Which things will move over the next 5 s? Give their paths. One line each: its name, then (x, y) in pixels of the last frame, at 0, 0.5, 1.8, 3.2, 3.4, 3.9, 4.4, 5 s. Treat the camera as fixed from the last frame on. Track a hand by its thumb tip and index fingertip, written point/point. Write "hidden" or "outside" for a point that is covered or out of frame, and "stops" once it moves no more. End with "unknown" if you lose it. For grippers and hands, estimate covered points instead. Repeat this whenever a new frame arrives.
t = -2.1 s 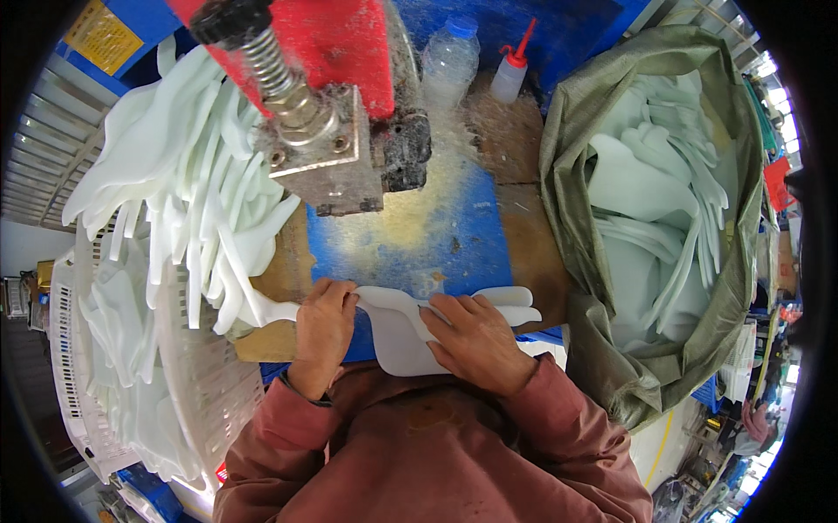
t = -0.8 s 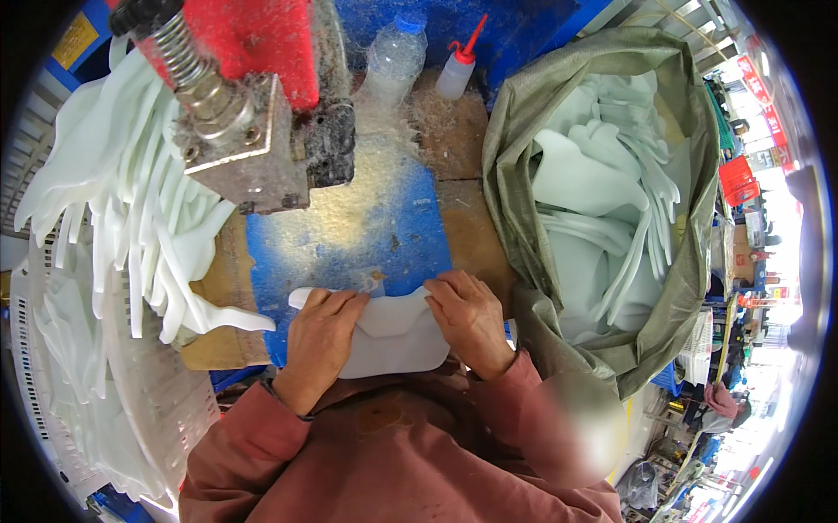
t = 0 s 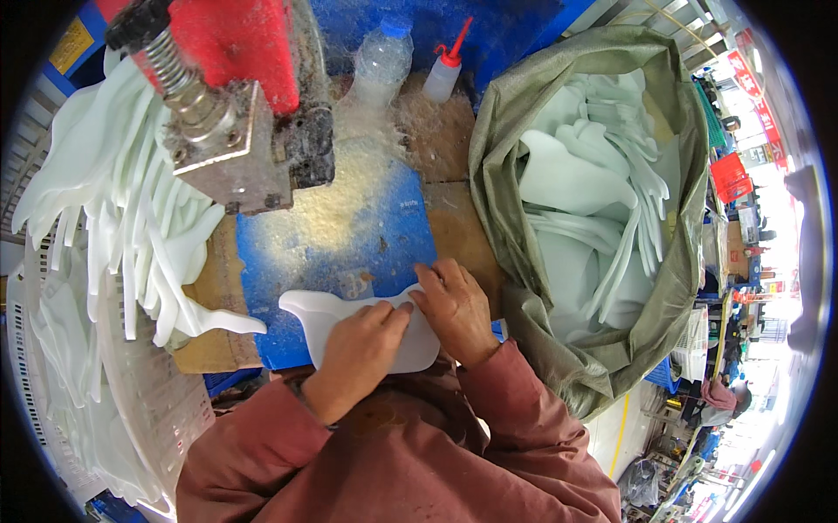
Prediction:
wide white foam panel: (367, 340) (381, 335) (378, 327) (369, 345) (375, 352) (376, 352) (481, 515) (257, 394)
narrow curved white foam strip: (364, 315) (378, 308) (382, 300) (360, 327) (364, 332) (365, 334) (486, 510) (272, 389)
left hand: (391, 325)/(400, 307) (402, 324)/(409, 301) (398, 327)/(410, 300) (412, 314)/(410, 285) (414, 309)/(413, 282) (403, 310)/(408, 279) (376, 351)/(409, 319) (212, 372)/(206, 334)
right hand: (422, 294)/(421, 271) (454, 299)/(456, 288) (459, 297)/(461, 292) (469, 280)/(470, 275) (462, 271)/(458, 260) (452, 288)/(450, 270) (447, 379)/(435, 356) (472, 308)/(460, 270)

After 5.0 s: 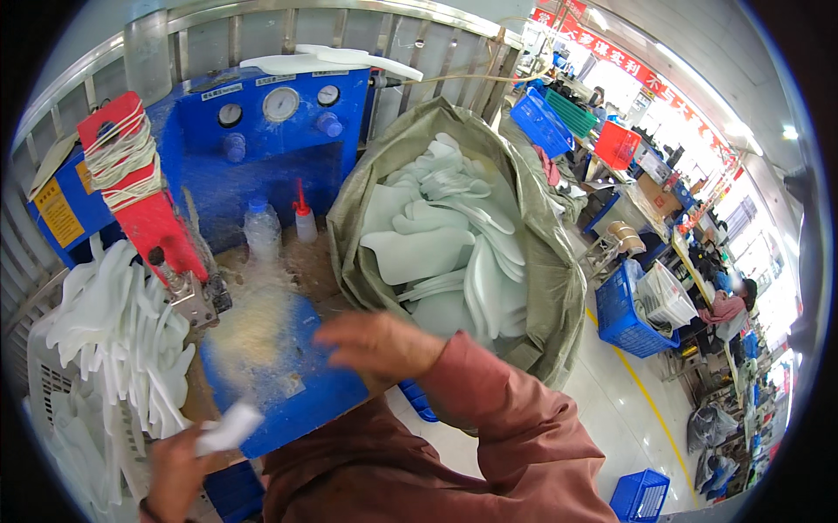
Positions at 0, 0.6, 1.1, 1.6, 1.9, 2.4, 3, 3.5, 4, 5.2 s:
wide white foam panel: (225, 431) (86, 438) (84, 446) stops
narrow curved white foam strip: (232, 424) (90, 428) (75, 415) stops
wide white foam panel: (416, 254) (411, 258) (283, 394) (246, 414) (215, 410) (196, 405) (211, 377) (237, 350) (235, 358) (307, 360)
right hand: (344, 359)/(327, 339) (410, 256)/(407, 246) (298, 396)/(279, 381) (296, 377)/(290, 355) (262, 372)/(255, 347) (245, 371)/(235, 344) (272, 344)/(266, 320) (297, 312)/(291, 289) (294, 326)/(284, 305) (373, 332)/(363, 309)

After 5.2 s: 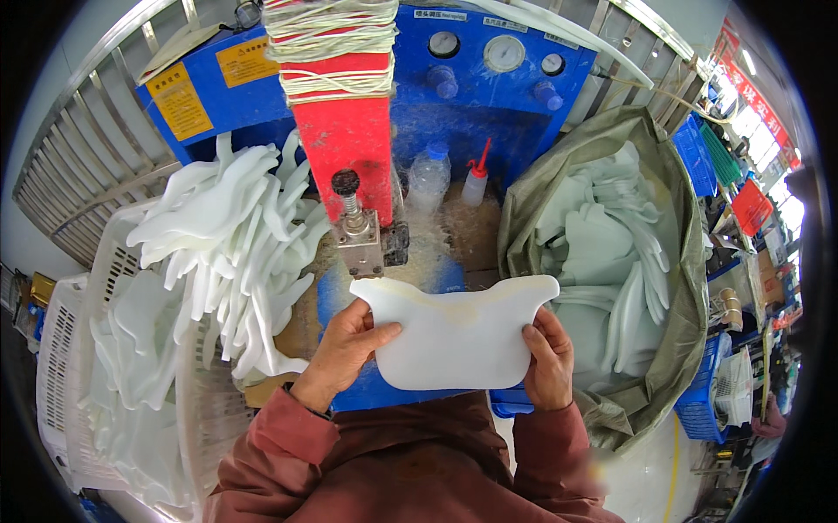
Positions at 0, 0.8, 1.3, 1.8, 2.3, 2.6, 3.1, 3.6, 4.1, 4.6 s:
wide white foam panel: (454, 340) (423, 369) stops
narrow curved white foam strip: (271, 362) (271, 362) (268, 361) (276, 364) (298, 376) (331, 412) (375, 389) (396, 406) (406, 396) (425, 368)
pile of white foam strips: (229, 233) (229, 233) (229, 233) (219, 249) (228, 238) (231, 239) (244, 254) stops
left hand: (395, 328)/(400, 298) (302, 396)/(304, 377) (291, 361)/(296, 341) (268, 335)/(269, 318) (272, 325)/(263, 305) (264, 325)/(257, 312) (299, 352)/(291, 332) (337, 362)/(335, 347) (347, 363)/(348, 344) (356, 350)/(359, 340)
right hand: (527, 330)/(524, 302) (503, 363)/(505, 353) (331, 383)/(321, 361) (319, 384)/(301, 365) (359, 393)/(341, 379) (395, 406)/(371, 397) (447, 393)/(424, 378) (420, 427)/(410, 384) (421, 424)/(418, 378) (446, 396)/(439, 359)

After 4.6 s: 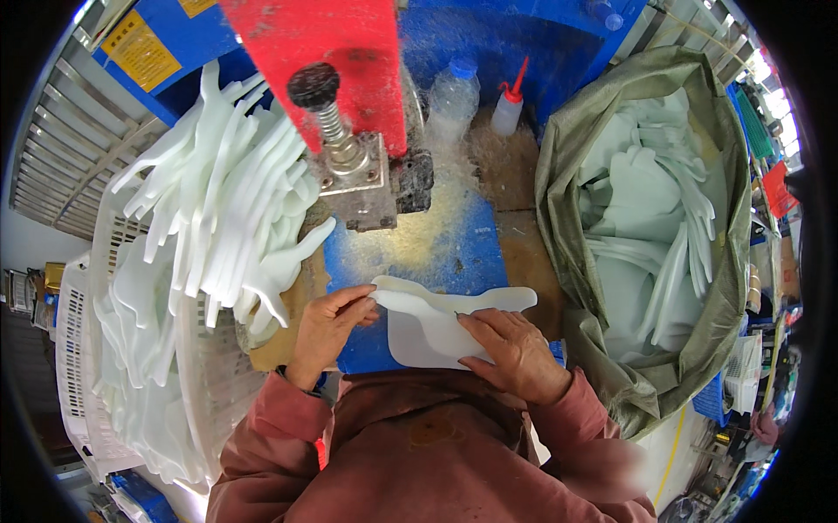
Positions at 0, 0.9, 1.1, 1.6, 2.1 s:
narrow curved white foam strip: (449, 332) (448, 316) (447, 316) (445, 310) (456, 311)
left hand: (369, 303)/(373, 291) (370, 292)/(369, 281) (368, 290)/(368, 281) (360, 291)/(357, 275) (430, 314)/(443, 291)
right hand: (470, 361)/(465, 318) (463, 343)/(456, 305) (462, 342)/(453, 303) (462, 323)/(455, 306) (502, 325)/(498, 303)

